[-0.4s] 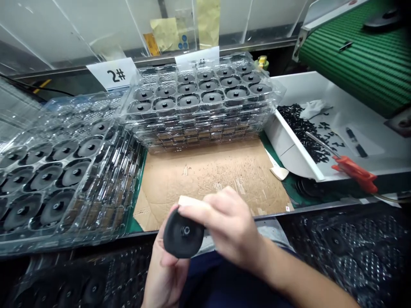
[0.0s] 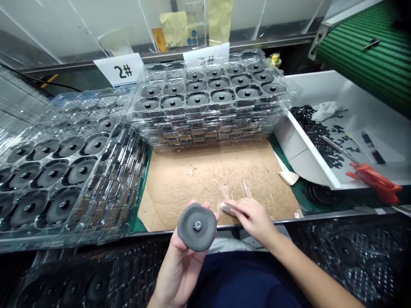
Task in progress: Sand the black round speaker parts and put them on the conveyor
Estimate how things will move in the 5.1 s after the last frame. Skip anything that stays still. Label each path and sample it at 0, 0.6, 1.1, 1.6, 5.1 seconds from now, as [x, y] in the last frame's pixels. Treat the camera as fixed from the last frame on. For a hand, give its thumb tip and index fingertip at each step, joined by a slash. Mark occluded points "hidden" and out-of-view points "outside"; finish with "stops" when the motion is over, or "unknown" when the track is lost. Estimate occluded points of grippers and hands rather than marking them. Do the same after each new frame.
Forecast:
black round speaker part: [196, 227] [196, 211] [195, 241] [190, 240] hidden
white wedge-shaped sanding sponge: [227, 208] [174, 231] [215, 190] [220, 197] [220, 197]
left hand: [173, 233]/[188, 205] [191, 233]/[192, 204] [168, 240]/[193, 211] [164, 247]/[188, 214] unknown
right hand: [235, 208]/[225, 201] [205, 245]/[187, 230] [222, 193]/[209, 187] [229, 214]/[217, 206] [349, 6]/outside

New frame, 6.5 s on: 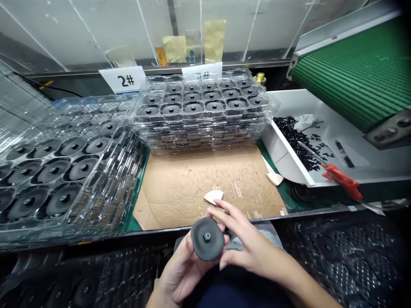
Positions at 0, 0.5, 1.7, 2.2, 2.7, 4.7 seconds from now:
black round speaker part: [207, 239] [172, 218] [195, 215] [201, 236] hidden [183, 228]
white wedge-shaped sanding sponge: [214, 197] [211, 192] [177, 226] [228, 230] [200, 264] [180, 240]
left hand: [190, 236]/[207, 220] [159, 223]/[170, 206] [198, 234]/[193, 205] [198, 248]/[193, 212] unknown
right hand: [217, 252]/[211, 207] [214, 197]/[210, 189] [202, 238]/[186, 220] [230, 242]/[212, 234] [222, 252]/[204, 254] [196, 250]/[177, 239]

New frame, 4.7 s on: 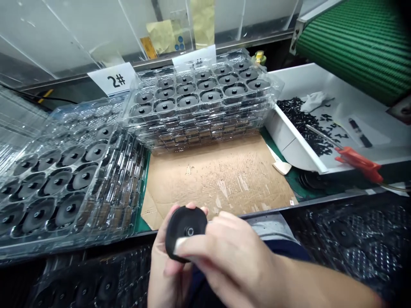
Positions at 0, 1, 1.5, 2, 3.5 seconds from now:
black round speaker part: [186, 232] [187, 210] [177, 210] [177, 212] [177, 205]
white wedge-shaped sanding sponge: [182, 247] [226, 190] stops
left hand: [180, 248]/[181, 207] [169, 219]/[175, 195] [151, 219]/[169, 193] [151, 216]/[176, 193] [159, 209]/[177, 191]
right hand: [199, 258]/[178, 248] [180, 291]/[172, 232] [188, 300]/[173, 245] [191, 293]/[179, 254] [220, 213]/[209, 212]

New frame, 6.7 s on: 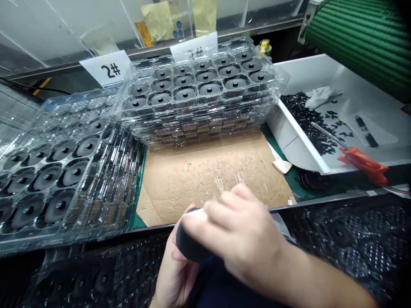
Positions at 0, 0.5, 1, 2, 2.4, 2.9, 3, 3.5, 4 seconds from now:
black round speaker part: [191, 239] [193, 234] [180, 243] [176, 225] [177, 224] [193, 237] [190, 232] [197, 231] [180, 229]
white wedge-shaped sanding sponge: [195, 216] [177, 217] [145, 239] [173, 246] [174, 244] [170, 228] [212, 184] [192, 216] [198, 235]
left hand: [190, 238]/[191, 216] [188, 233]/[191, 225] [177, 229]/[173, 208] [176, 229]/[171, 206] [176, 227]/[173, 204] [188, 227]/[190, 204] [175, 227]/[188, 206] [181, 227]/[193, 207] [173, 238]/[167, 207]
right hand: [200, 228]/[181, 226] [190, 225]/[171, 226] [179, 226]/[155, 231] [173, 240]/[158, 239] [183, 242]/[167, 245] [203, 212]/[181, 217] [221, 187]/[208, 181] [222, 217]/[201, 205] [213, 240]/[191, 231]

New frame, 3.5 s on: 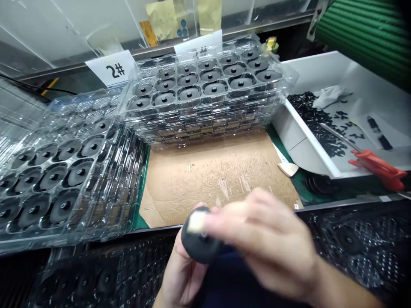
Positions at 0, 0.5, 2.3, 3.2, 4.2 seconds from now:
black round speaker part: [202, 236] [184, 234] [215, 259] [221, 234] [230, 293]
white wedge-shaped sanding sponge: [197, 222] [204, 242] [182, 225] [230, 194] [230, 194]
left hand: [185, 232]/[197, 211] [177, 244]/[170, 210] [196, 238]/[224, 237] [233, 251]/[186, 208] outside/[194, 229]
right hand: [229, 224]/[207, 211] [219, 248]/[196, 238] [209, 217]/[185, 223] [259, 225]/[251, 216] outside/[249, 306]

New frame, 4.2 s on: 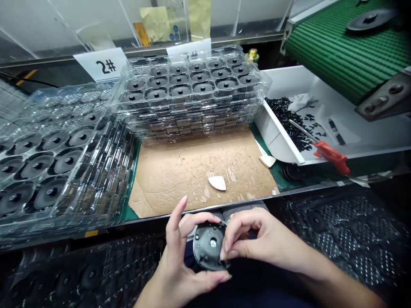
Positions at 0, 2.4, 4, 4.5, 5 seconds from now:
black round speaker part: [371, 21] [371, 21] hidden hidden [211, 222]

